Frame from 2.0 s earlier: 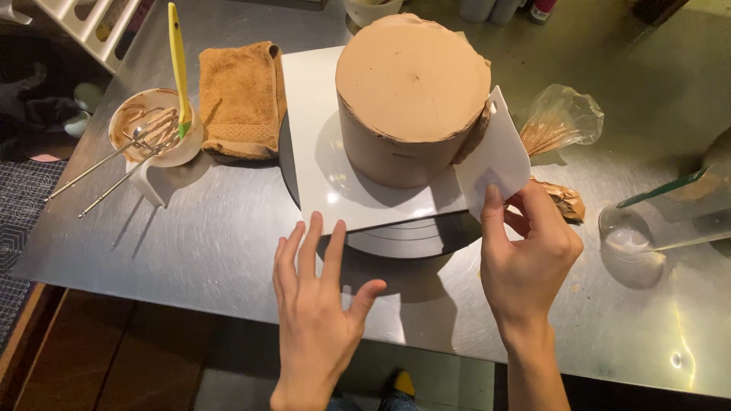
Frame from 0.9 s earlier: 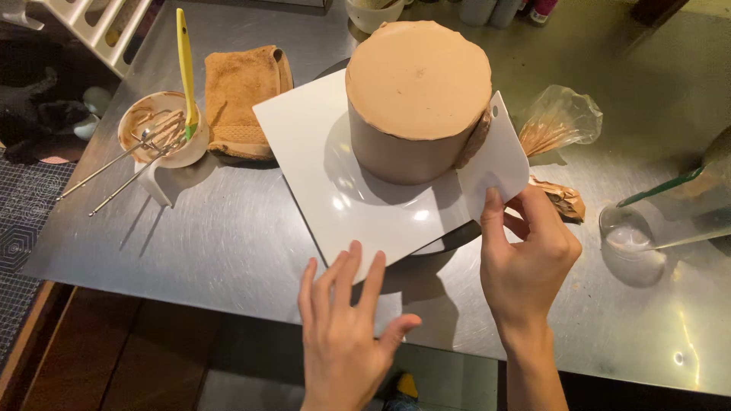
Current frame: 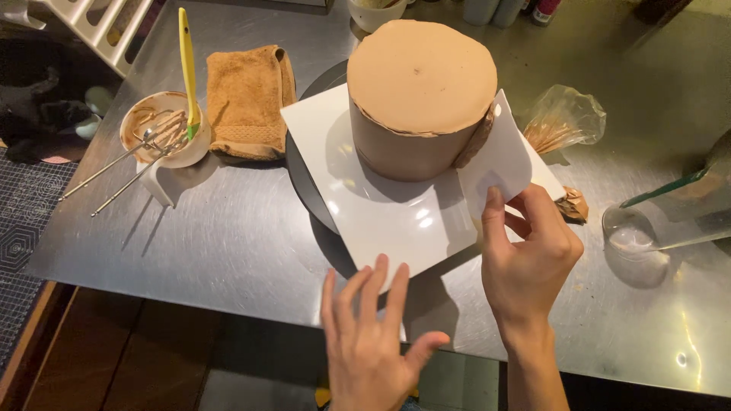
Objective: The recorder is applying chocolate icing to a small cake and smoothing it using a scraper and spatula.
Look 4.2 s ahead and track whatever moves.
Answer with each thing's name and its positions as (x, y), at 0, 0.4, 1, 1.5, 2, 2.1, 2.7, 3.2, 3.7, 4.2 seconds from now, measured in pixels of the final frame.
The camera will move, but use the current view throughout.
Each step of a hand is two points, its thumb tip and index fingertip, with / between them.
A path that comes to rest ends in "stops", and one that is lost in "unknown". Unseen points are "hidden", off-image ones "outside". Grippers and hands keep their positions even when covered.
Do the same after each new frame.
white square cake board: (417, 158) (418, 148) (415, 134) (395, 135) (386, 145) (390, 147) (398, 154) (410, 163) (421, 159) (426, 145)
left hand: (445, 334)/(395, 269) (405, 292)/(364, 224) (484, 351)/(436, 271) (384, 271)/(345, 224) (475, 348)/(437, 268) (458, 336)/(425, 253) (467, 336)/(405, 266) (396, 284)/(349, 231) (498, 363)/(451, 274) (417, 290)/(365, 232)

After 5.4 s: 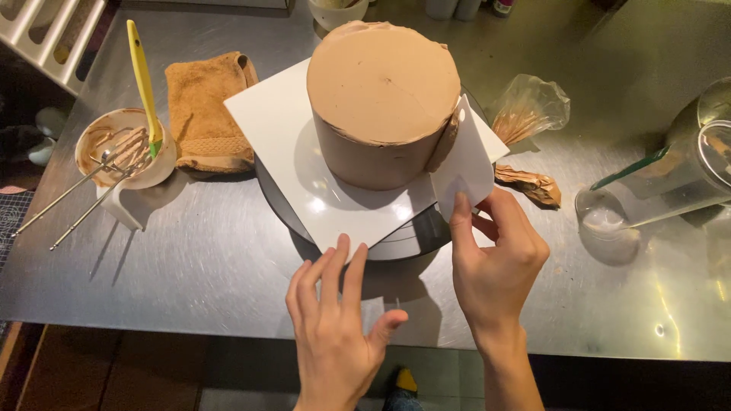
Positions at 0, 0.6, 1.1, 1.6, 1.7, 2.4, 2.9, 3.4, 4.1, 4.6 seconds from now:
chocolate iced cake: (383, 105) (385, 103) (363, 110) stops
white square cake board: (365, 142) (360, 144) (350, 140) stops
white plastic icing scraper: (463, 159) (572, 284) (671, 294) (716, 290) outside stops
clear piping bag of chocolate icing: (520, 128) (520, 128) (520, 128) (520, 82) (554, 64) outside outside (631, 183) (645, 194) (630, 193)
pink-handled metal icing spatula: hidden outside outside outside outside outside outside outside outside (724, 199)
left hand: (407, 309)/(357, 247) (418, 289)/(419, 260) (572, 186)/(560, 170) (528, 93)/(521, 96) (570, 68)/(558, 78) outside outside (543, 168)/(556, 168) (549, 177)/(554, 182) (550, 174)/(553, 173)
right hand: (459, 195)/(468, 191) (570, 329)/(586, 313) (685, 315)/(676, 314) (715, 299)/(719, 288) (730, 262)/outside outside outside (685, 163)/(659, 176) outside outside

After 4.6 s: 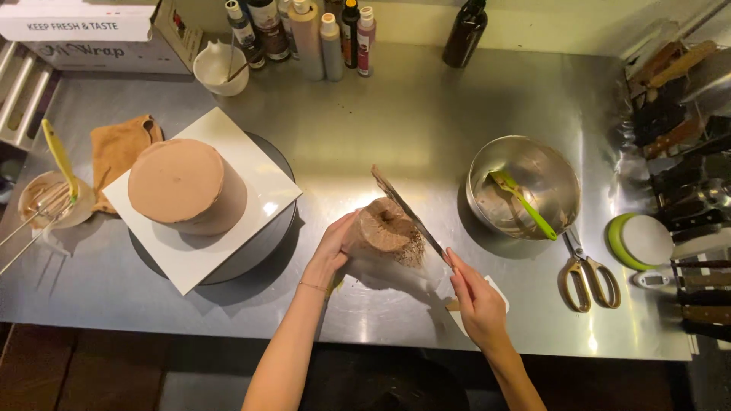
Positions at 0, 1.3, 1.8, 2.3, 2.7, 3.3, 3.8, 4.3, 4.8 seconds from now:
white plastic icing scraper: (475, 305) (475, 305) (475, 305) (485, 320) (533, 325) (372, 234) (348, 275) (337, 328) (444, 327)
pink-handled metal icing spatula: (432, 240) (549, 236) (557, 186) (576, 190) (565, 193) stops
green silicone spatula: (523, 203) (523, 203) (523, 203) (523, 203) (537, 196) (449, 278) (408, 234) (425, 240) (520, 248)
left hand: (356, 213)/(366, 211) (336, 207)/(356, 210) (459, 345)/(469, 359) (468, 344)/(480, 353) (478, 341)/(475, 322) (325, 225)/(329, 215) (321, 256)/(330, 252) (309, 321)/(321, 313) (395, 312)/(406, 311)
right hand: (455, 275)/(451, 250) (549, 279)/(565, 259) (565, 213)/(580, 201) (576, 211)/(587, 196) (565, 223)/(561, 218) (499, 278)/(496, 266) (465, 243)/(458, 227) (459, 271)/(445, 268) (549, 286)/(545, 271)

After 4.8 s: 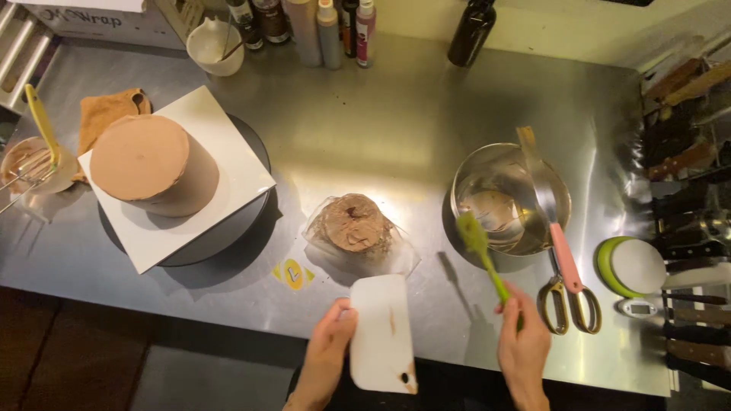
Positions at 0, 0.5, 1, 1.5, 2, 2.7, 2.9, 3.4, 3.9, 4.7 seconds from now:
white plastic icing scraper: (383, 333) (458, 276) (451, 272) stops
clear piping bag of chocolate icing: (356, 229) (356, 229) (356, 226) (339, 180) (340, 141) (234, 242) outside outside outside outside
green silicone spatula: (484, 258) (505, 240) (476, 218) stops
left hand: (346, 312)/(359, 312) (435, 289)/(434, 294) (295, 235)/(319, 224) (291, 237)/(289, 200) (326, 175)/(313, 126) (217, 243)/(215, 186) (43, 189)/(42, 121) outside outside outside
right hand: (510, 300)/(509, 284) (510, 275)/(525, 266) (351, 286)/(375, 267) (332, 230)/(389, 184) (382, 275)/(402, 247) (262, 298)/(259, 281) (254, 269)/(242, 251) (230, 238)/(192, 227) outside outside

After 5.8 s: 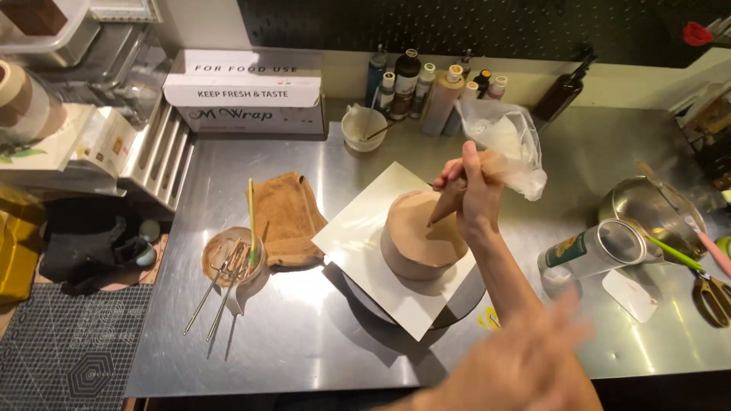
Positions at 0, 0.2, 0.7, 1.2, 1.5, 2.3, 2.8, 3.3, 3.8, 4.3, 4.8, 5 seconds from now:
chocolate iced cake: (425, 234) (425, 234) (425, 234) (424, 243) (404, 243) (388, 237) (397, 239) stops
white square cake board: (400, 247) (400, 247) (400, 247) (403, 258) (388, 263) (378, 259) (383, 256) (394, 250) (400, 252) (406, 255) stops
dark round cake turntable: (413, 263) (413, 263) (413, 263) (414, 265) (400, 270) (389, 268) (394, 268) (400, 266) (399, 268) stops
clear piping bag of chocolate icing: (485, 166) (473, 169) (533, 172) (571, 283) (542, 276) (544, 269) (554, 270) (554, 254) (551, 247) (553, 241) (567, 265) (546, 288)
left hand: (543, 360)/(551, 307) (457, 396)/(468, 372) (338, 350)/(343, 337) (376, 344)/(381, 333) (381, 372)/(385, 354) (334, 367)/(341, 350) (319, 358)/(325, 336) (308, 355)/(328, 327) (301, 355)/(331, 323) (310, 353)/(318, 329) (308, 358)/(317, 329) (327, 370)/(336, 340)
right hand: (462, 152)/(454, 170) (459, 164)/(453, 185) (519, 158)/(505, 180) (589, 265)/(548, 273) (550, 255)/(520, 266) (556, 251)/(523, 256) (567, 251)/(528, 256) (571, 237)/(532, 238) (561, 229)/(523, 237) (570, 221)/(528, 229) (590, 249)/(549, 251) (557, 271)/(524, 278)

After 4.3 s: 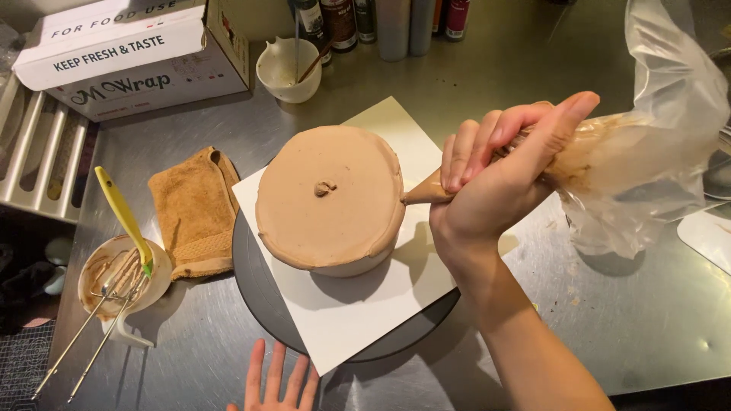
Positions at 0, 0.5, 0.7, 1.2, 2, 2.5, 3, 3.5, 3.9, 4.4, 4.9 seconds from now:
chocolate iced cake: (330, 201) (327, 200) (328, 204) (338, 208) (338, 205) (335, 207) (332, 207) (325, 212) (313, 206) (316, 209) (301, 202)
white square cake board: (356, 228) (363, 231) (366, 228) (356, 222) (364, 224) (363, 230) (360, 228) (362, 233) (357, 243) (354, 257) (331, 253)
clear piping bag of chocolate icing: (565, 158) (604, 205) (566, 254) (510, 249) (505, 213) (511, 213) (494, 234) (547, 258) (576, 233) (719, 309) (694, 356)
left hand: (231, 389)/(259, 345) (230, 396)/(258, 345) (265, 405)/(288, 355) (359, 401)/(369, 339) (323, 410)/(329, 352) (271, 389)/(280, 342) (270, 396)/(282, 341) (226, 380)/(248, 326) (210, 386)/(260, 341) (211, 383)/(254, 337) (206, 395)/(238, 346)
right hand: (600, 100)/(508, 144) (657, 159)/(561, 182) (586, 219)/(523, 240) (509, 218)/(465, 248) (480, 189)/(473, 212) (489, 188)/(478, 207) (485, 206)/(460, 235) (541, 220)/(502, 240) (589, 199)/(535, 222) (721, 264)/(662, 283) (691, 393)/outside

